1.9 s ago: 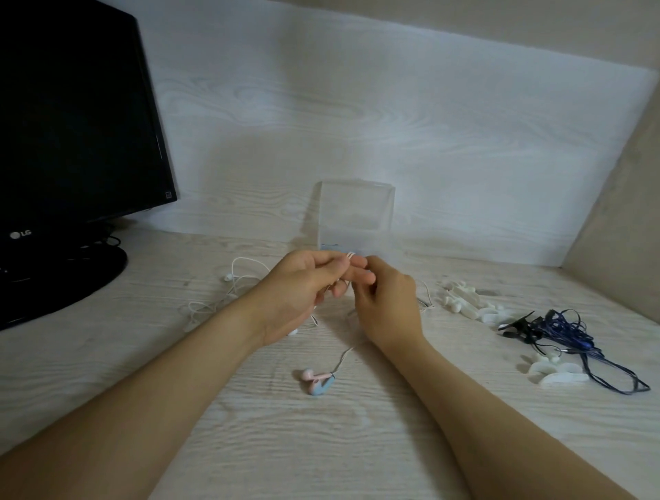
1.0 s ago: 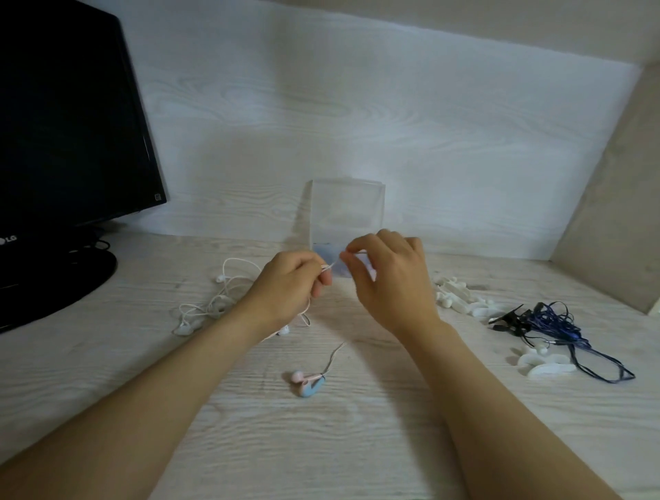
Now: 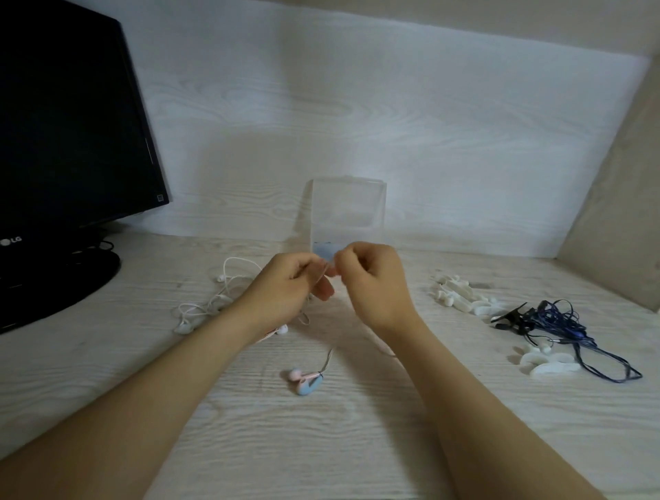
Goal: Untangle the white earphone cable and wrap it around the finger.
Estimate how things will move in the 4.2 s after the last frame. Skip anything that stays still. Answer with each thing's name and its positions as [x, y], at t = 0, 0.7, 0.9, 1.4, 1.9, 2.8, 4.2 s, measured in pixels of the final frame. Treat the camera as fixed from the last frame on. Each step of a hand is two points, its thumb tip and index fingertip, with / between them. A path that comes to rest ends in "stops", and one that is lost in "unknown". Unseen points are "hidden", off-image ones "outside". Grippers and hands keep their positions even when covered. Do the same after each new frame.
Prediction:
white earphones with pink and blue earbuds: [328, 270] [316, 256] [309, 266] [330, 273] [308, 257] [316, 265] [325, 262]
left hand: [320, 263]/[334, 278] [311, 246]/[328, 244] [303, 258]/[315, 265] [324, 275]/[333, 292] [305, 239]/[323, 241] [322, 252]/[337, 261] [322, 242]/[334, 265]
right hand: [340, 257]/[347, 284] [325, 280]/[331, 299] [311, 292]/[321, 309] [354, 256]/[354, 253] [322, 274]/[330, 292] [340, 255]/[335, 264] [360, 268]/[352, 267]

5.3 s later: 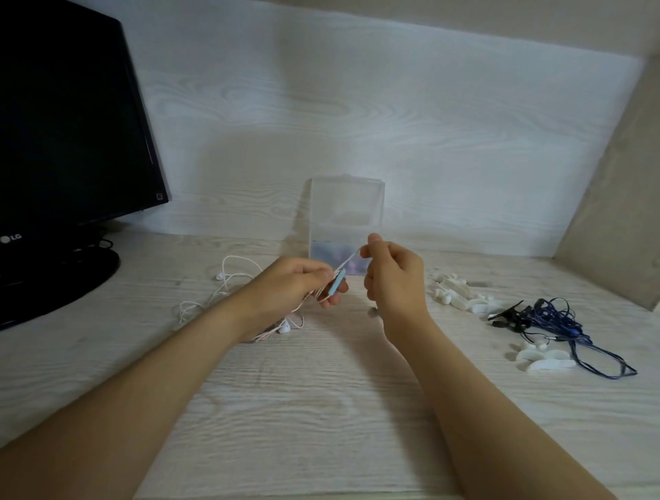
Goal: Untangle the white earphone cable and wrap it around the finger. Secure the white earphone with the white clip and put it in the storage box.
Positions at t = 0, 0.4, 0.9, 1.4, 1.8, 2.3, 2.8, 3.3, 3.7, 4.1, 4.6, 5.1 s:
white earphones with pink and blue earbuds: [335, 280] [322, 256] [307, 263] [323, 273] [314, 273] [306, 265] [312, 269] [330, 264] [345, 270] [411, 304] [424, 310] [366, 279]
white plastic clip: [546, 360] [546, 360] [546, 360] [546, 360] [546, 360] [546, 360] [546, 360] [546, 360] [546, 360] [546, 360] [481, 321] [420, 284]
left hand: [328, 270]/[342, 290] [307, 255]/[334, 247] [300, 271]/[317, 273] [328, 290]/[328, 296] [308, 273]/[303, 285] [300, 270]/[312, 274] [309, 268]/[323, 264] [319, 250]/[335, 257] [334, 258]/[351, 262] [402, 287]/[415, 291] [421, 297]/[436, 298] [362, 268]/[372, 266]
right hand: [375, 236]/[360, 260] [334, 268]/[336, 296] [325, 282]/[315, 283] [338, 263]/[323, 267] [320, 268]/[309, 256] [308, 276]/[303, 250] [319, 264]/[310, 243] [336, 261]/[327, 249] [341, 271]/[346, 281] [467, 327]/[466, 322] [508, 339]/[515, 314] [416, 288]/[416, 270]

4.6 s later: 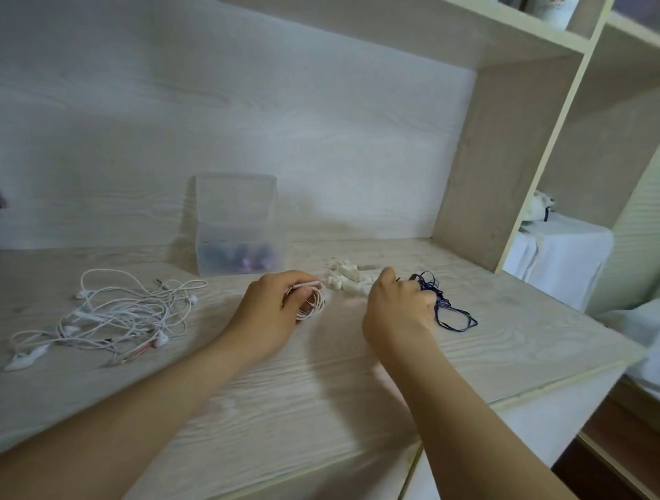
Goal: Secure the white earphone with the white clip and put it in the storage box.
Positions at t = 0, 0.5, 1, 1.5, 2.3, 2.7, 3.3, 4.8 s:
white earphones with pink and blue earbuds: [310, 299] [255, 276] [223, 263] [214, 258] [221, 265] [227, 269] [232, 264] [242, 259]
white plastic clip: [360, 301] [304, 274] [245, 249] [243, 251] [241, 264] [244, 265] [240, 267] [228, 253]
left hand: [307, 287]/[321, 286] [249, 266]/[260, 262] [216, 253]/[227, 247] [208, 247]/[219, 240] [222, 257]/[233, 251] [227, 260]/[236, 254] [234, 253]/[237, 245] [237, 260]/[250, 246]
right hand: [386, 313]/[391, 290] [303, 279]/[303, 261] [254, 241]/[252, 233] [257, 256]/[242, 245] [234, 275]/[230, 242] [245, 278]/[241, 251] [237, 291]/[235, 281] [224, 275]/[245, 246]

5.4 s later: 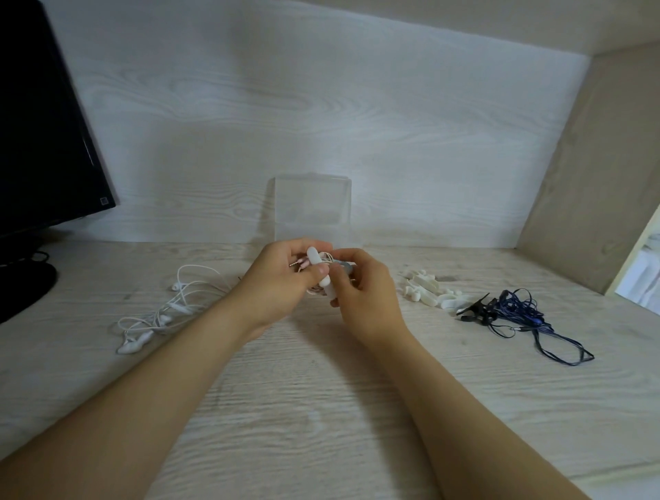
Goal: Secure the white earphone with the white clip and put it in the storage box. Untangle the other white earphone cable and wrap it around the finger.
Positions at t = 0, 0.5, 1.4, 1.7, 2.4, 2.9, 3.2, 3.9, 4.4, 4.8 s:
white earphones with pink and blue earbuds: [324, 268] [321, 268] [304, 261] [307, 271] [319, 230] [326, 234] [330, 236] [339, 241] stops
white plastic clip: [319, 266] [319, 261] [304, 258] [306, 267] [329, 232] [337, 237] [342, 240] [352, 247] stops
tangled white earphones: [186, 306] [186, 306] [186, 306] [186, 306] [186, 306] [186, 306] [186, 306] [186, 306] [207, 320] [256, 291]
left hand: [324, 268]/[330, 250] [323, 263]/[333, 260] [291, 243]/[310, 255] [305, 255]/[318, 264] [334, 227]/[325, 233] [351, 227]/[330, 223] [351, 221]/[337, 241] [275, 259]/[299, 261] [199, 265]/[208, 273] [269, 251]/[264, 264]
right hand: [332, 264]/[324, 258] [340, 255]/[329, 250] [326, 264]/[315, 262] [324, 285]/[325, 280] [364, 281]/[363, 273] [366, 270]/[366, 265] [363, 273]/[364, 275] [298, 282]/[288, 250] [206, 326]/[223, 297] [289, 249]/[283, 262]

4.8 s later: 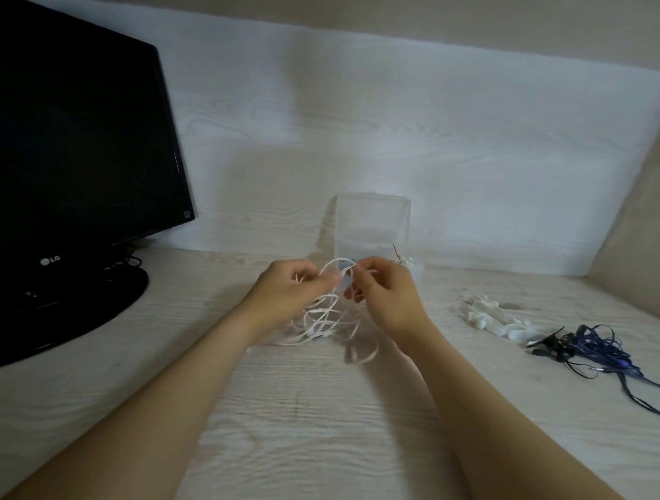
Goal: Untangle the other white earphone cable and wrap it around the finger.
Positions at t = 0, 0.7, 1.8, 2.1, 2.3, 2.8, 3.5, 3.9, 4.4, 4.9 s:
tangled white earphones: [323, 307] [356, 301] [348, 308] [341, 312] [348, 320] [359, 318] [361, 316] [357, 317] [353, 316] [346, 320]
left hand: [342, 271]/[333, 283] [332, 298]/[323, 283] [311, 271]/[320, 269] [333, 276]/[337, 269] [347, 268]/[350, 268] [360, 290]/[362, 274] [308, 282]/[319, 276] [317, 274]/[327, 279] [295, 264]/[318, 276] [297, 253]/[334, 279]
right hand: [357, 269]/[350, 281] [403, 265]/[391, 276] [411, 295]/[406, 270] [360, 288]/[357, 258] [361, 272]/[352, 277] [387, 255]/[372, 264] [423, 260]/[406, 270] [417, 268]/[397, 274] [396, 293]/[378, 255] [344, 296]/[350, 297]

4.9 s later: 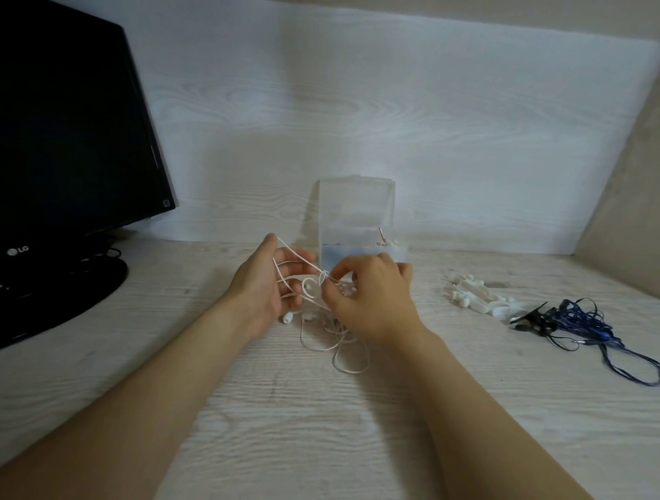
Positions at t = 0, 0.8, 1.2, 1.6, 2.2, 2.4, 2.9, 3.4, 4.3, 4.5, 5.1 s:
tangled white earphones: [321, 299] [327, 303] [321, 306] [316, 295] [311, 284] [312, 284] [327, 282] [320, 295] [306, 287] [313, 288] [328, 270]
left hand: [275, 236]/[314, 261] [329, 252]/[338, 249] [340, 265]/[337, 268] [332, 291]/[337, 285] [288, 283]/[296, 275] [283, 279]/[291, 271] [330, 291]/[342, 269] [311, 270]/[310, 284] [300, 222]/[299, 231] [299, 217]/[317, 239] [311, 276]/[314, 285]
right hand: [324, 277]/[331, 279] [350, 240]/[343, 263] [356, 233]/[352, 262] [380, 224]/[369, 257] [422, 234]/[405, 253] [414, 232]/[399, 239] [412, 236]/[404, 222] [375, 291]/[368, 273] [315, 278]/[319, 279] [341, 247]/[334, 265] [382, 226]/[358, 233]

